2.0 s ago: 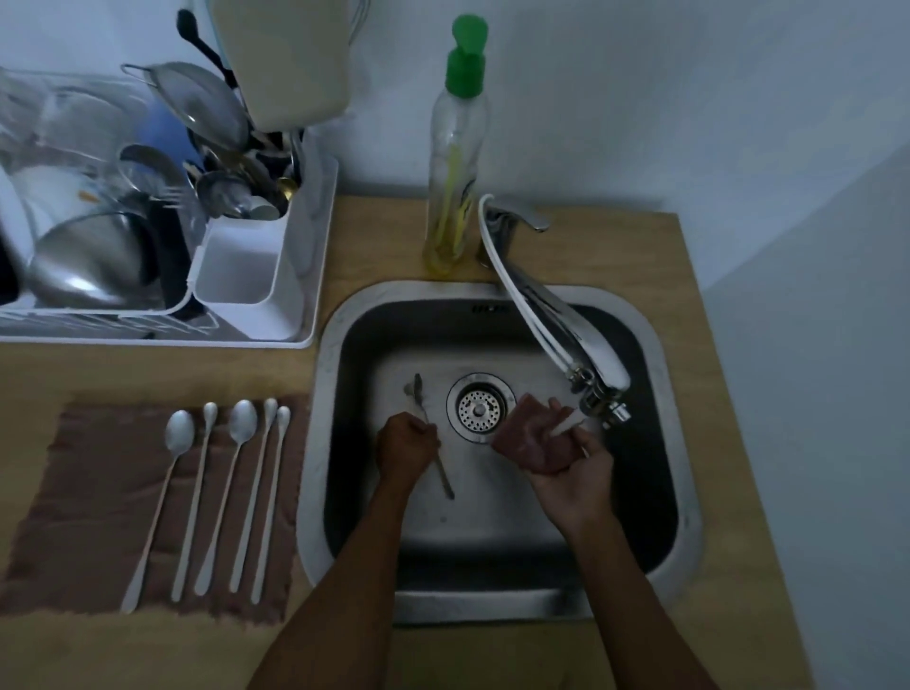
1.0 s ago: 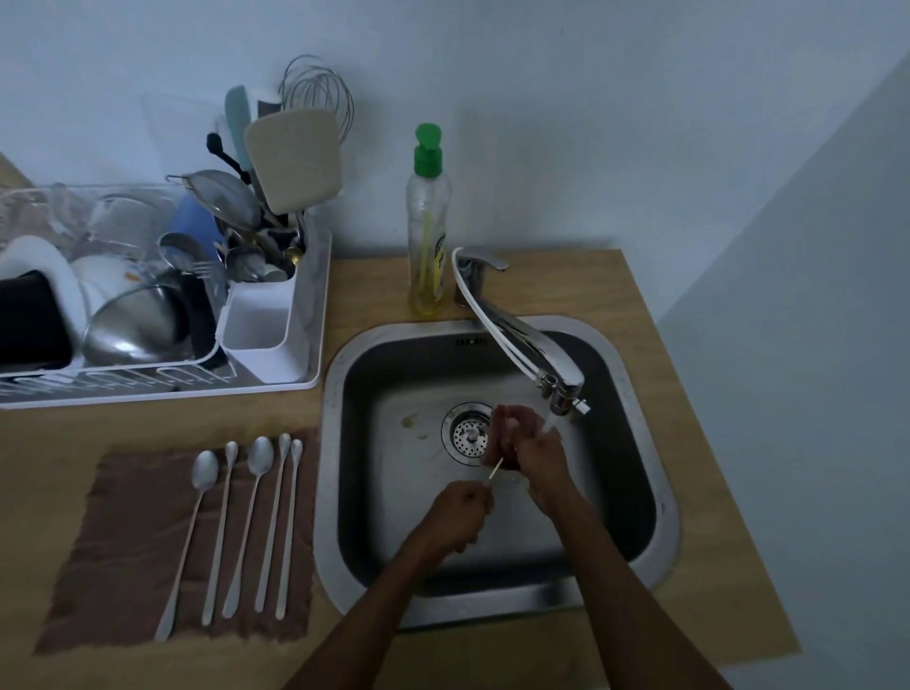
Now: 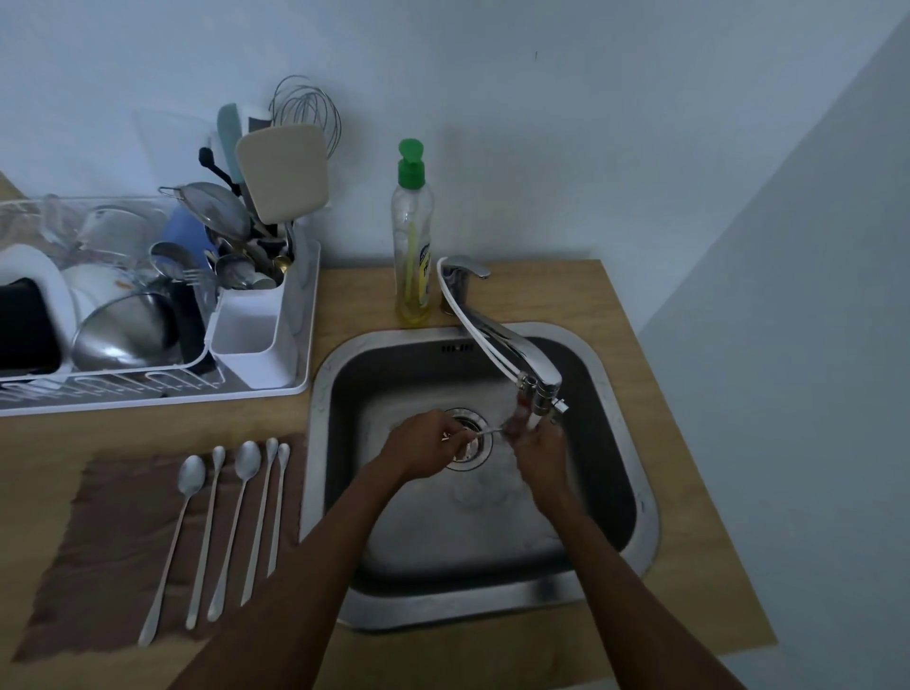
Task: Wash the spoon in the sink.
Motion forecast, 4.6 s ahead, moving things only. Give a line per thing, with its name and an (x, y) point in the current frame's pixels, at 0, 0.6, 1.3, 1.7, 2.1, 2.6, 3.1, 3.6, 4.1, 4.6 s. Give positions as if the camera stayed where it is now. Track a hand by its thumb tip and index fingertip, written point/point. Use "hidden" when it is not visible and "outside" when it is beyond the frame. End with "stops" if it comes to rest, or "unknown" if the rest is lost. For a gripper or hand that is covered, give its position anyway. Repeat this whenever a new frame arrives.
long metal spoon: (466, 435) (461, 449) (471, 453) (470, 441) (474, 441) (476, 444) (481, 468) (504, 481) (506, 478) (522, 494)
small pink dishcloth: (520, 423) (511, 450) (527, 450) (526, 444) (525, 444) (529, 434) (502, 434) (502, 435) (501, 433) (507, 452)
left hand: (473, 430)/(460, 454) (465, 445)/(449, 479) (474, 451)/(453, 480) (480, 435)/(465, 461) (483, 438)/(470, 463) (483, 440)/(471, 471) (485, 461)/(481, 498) (498, 492)/(508, 527) (503, 503)/(521, 519) (523, 513)/(541, 542)
right hand: (517, 410)/(505, 419) (505, 437)/(492, 432) (519, 439)/(504, 447) (525, 427)/(513, 423) (533, 425)/(518, 423) (537, 415)/(518, 423) (500, 426)/(487, 430) (498, 427)/(492, 425) (496, 417)/(489, 414) (505, 440)/(495, 433)

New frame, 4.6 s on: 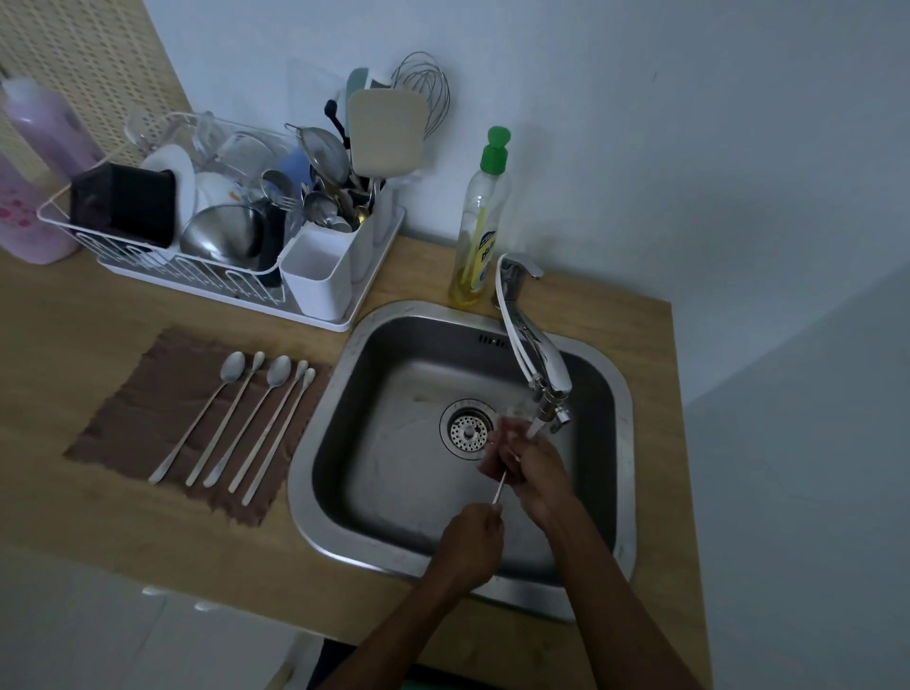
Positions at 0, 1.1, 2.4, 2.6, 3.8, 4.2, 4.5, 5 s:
long metal spoon: (500, 488) (539, 476) (516, 436) (559, 437) (492, 429) (467, 464) (464, 472) (461, 459)
small pink dishcloth: (503, 448) (522, 444) (564, 445) (612, 429) (522, 468) (538, 448) (516, 450) (522, 458)
left hand: (496, 507)/(501, 537) (513, 398)/(515, 401) (478, 429)/(469, 432) (515, 429)/(508, 432) (480, 410)/(485, 408) (483, 443)/(489, 451) (488, 460)/(490, 470) (482, 457)/(458, 478)
right hand: (505, 436)/(497, 426) (519, 421)/(501, 433) (560, 426)/(544, 424) (605, 419)/(590, 409) (519, 441)/(503, 447) (567, 429)/(529, 429) (516, 436)/(502, 433) (513, 452)/(504, 460)

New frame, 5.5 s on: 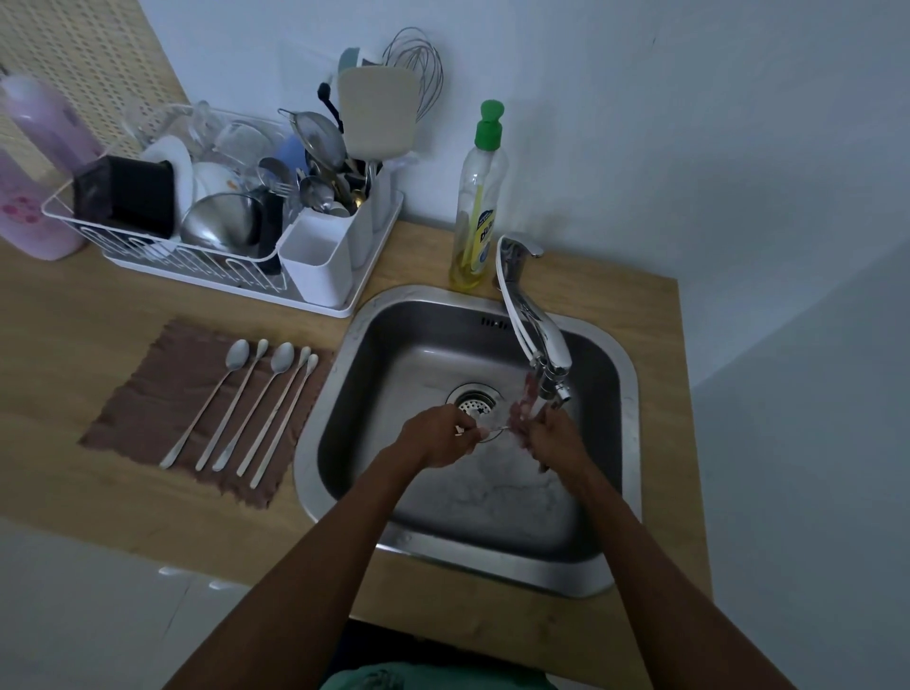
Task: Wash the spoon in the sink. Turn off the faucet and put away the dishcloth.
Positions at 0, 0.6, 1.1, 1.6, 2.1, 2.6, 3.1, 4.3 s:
long metal spoon: (466, 437) (362, 428) (276, 408) (206, 385) (172, 395) stops
small pink dishcloth: (528, 415) (500, 401) (430, 336) (403, 350) (369, 371) (495, 421) (575, 404) (623, 352)
left hand: (486, 429)/(466, 453) (374, 420)/(372, 447) (281, 399)/(286, 428) (211, 377)/(206, 395) (179, 388)/(161, 398) (276, 368)/(281, 375) (489, 404)/(488, 420) (578, 356)/(559, 311)
right hand: (520, 403)/(510, 420) (494, 365)/(485, 397) (435, 308)/(431, 318) (401, 316)/(396, 337) (377, 334)/(369, 346) (517, 382)/(497, 398) (561, 402)/(551, 408) (572, 298)/(580, 257)

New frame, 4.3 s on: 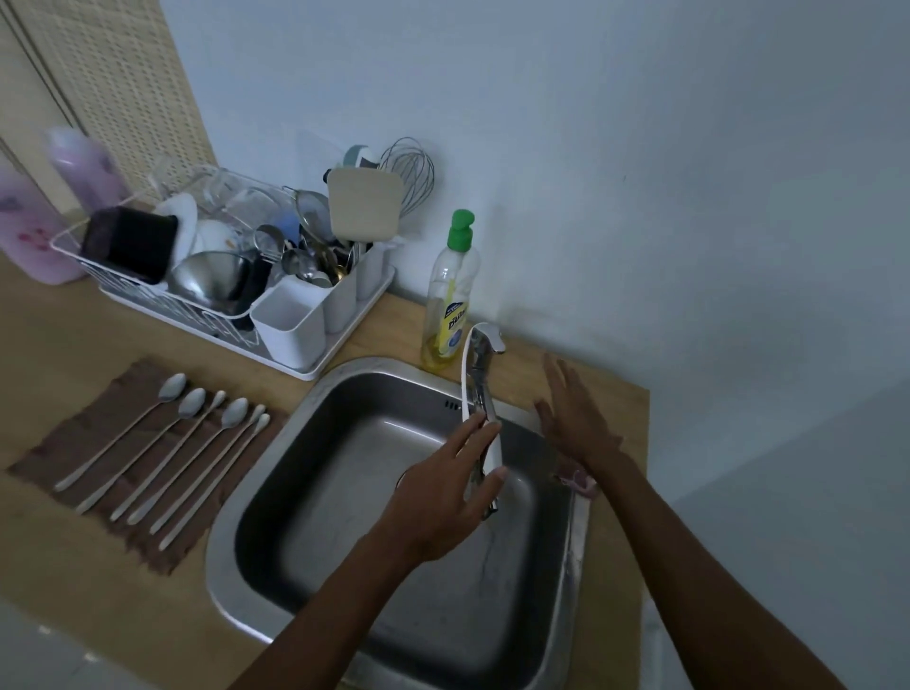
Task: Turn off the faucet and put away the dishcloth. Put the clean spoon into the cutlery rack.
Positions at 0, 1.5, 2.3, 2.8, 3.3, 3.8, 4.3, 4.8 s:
long metal spoon: (188, 461) (188, 461) (167, 453) (101, 360) (48, 194) (105, 203) (204, 297) (185, 300)
thin small-headed metal spoon: (215, 481) (215, 481) (204, 476) (161, 396) (230, 284) (251, 319) stops
left hand: (504, 469)/(499, 416) (293, 457)/(306, 446) (228, 403)/(241, 396) (168, 332)/(180, 326) (97, 168)/(110, 166) (126, 195)/(131, 198) (212, 304)/(215, 300) (169, 307)/(176, 299)
right hand: (532, 397)/(546, 357) (422, 513)/(428, 494) (260, 409)/(257, 416) (220, 365)/(214, 363) (278, 282)/(277, 279) (291, 340)/(283, 330) (288, 336)/(282, 329) (300, 358)/(314, 339)

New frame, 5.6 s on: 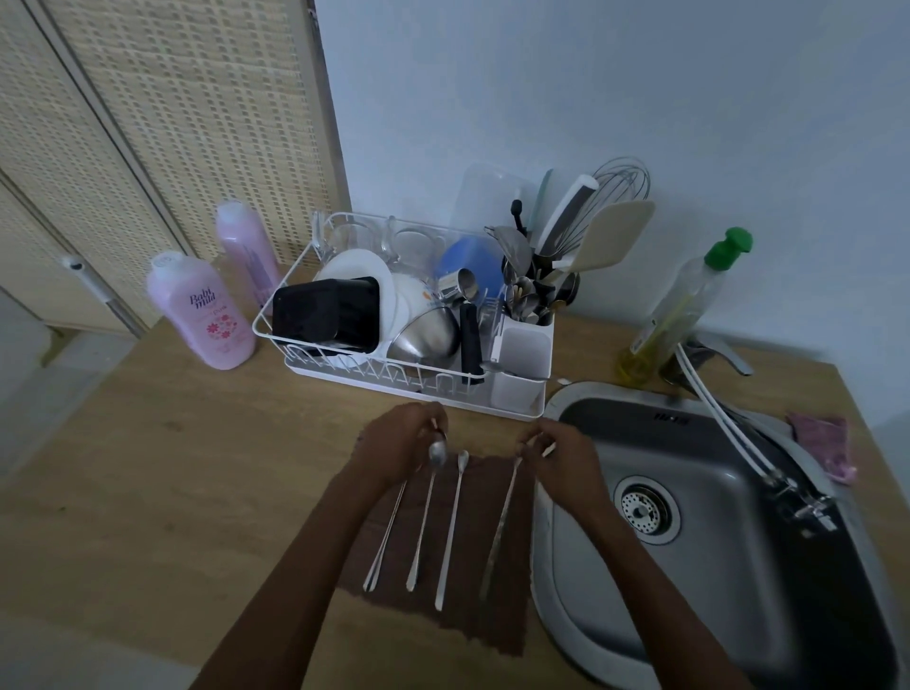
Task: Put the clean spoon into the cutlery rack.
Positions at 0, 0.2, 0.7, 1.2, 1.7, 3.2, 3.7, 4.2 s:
long metal spoon: (391, 521) (391, 521) (391, 521) (391, 521) (391, 521) (391, 521) (392, 519) (406, 478)
long metal spoon: (425, 512) (428, 473) (421, 459) (415, 464) (435, 294) (496, 348) stops
thin small-headed metal spoon: (451, 531) (451, 531) (451, 531) (451, 531) (451, 531) (451, 531) (449, 532) (479, 493)
thin small-headed metal spoon: (503, 521) (512, 503) (510, 521) (601, 324) (539, 356) (538, 342) stops
left hand: (431, 441)/(442, 432) (423, 413)/(435, 411) (442, 425)/(438, 424) (402, 414)/(416, 420) (376, 261)/(374, 237) (424, 334)/(429, 339) (418, 458)/(420, 452) (409, 414)/(417, 415)
right hand: (522, 449)/(521, 448) (531, 444)/(531, 441) (529, 463)/(524, 480) (675, 279)/(643, 292) (566, 322)/(546, 335) (601, 364)/(587, 348) (458, 456)/(461, 456) (495, 432)/(497, 434)

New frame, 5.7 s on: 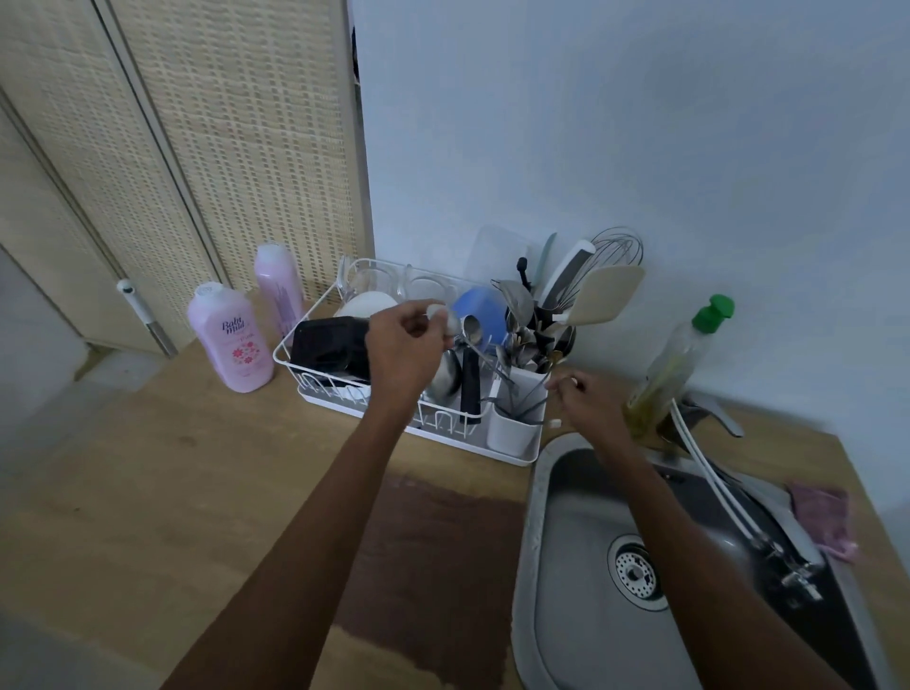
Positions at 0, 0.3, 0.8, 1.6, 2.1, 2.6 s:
long metal spoon: (476, 351) (502, 368) (503, 381) stops
left hand: (441, 313)/(442, 308) (474, 332)/(482, 332) (490, 361)/(496, 359) (490, 357)/(483, 374) (432, 400)/(435, 406) (432, 561)/(427, 513)
right hand: (566, 377)/(543, 390) (569, 379)/(547, 384) (568, 381)/(551, 383) (566, 370)/(561, 382) (579, 445)/(577, 444) (473, 559)/(510, 522)

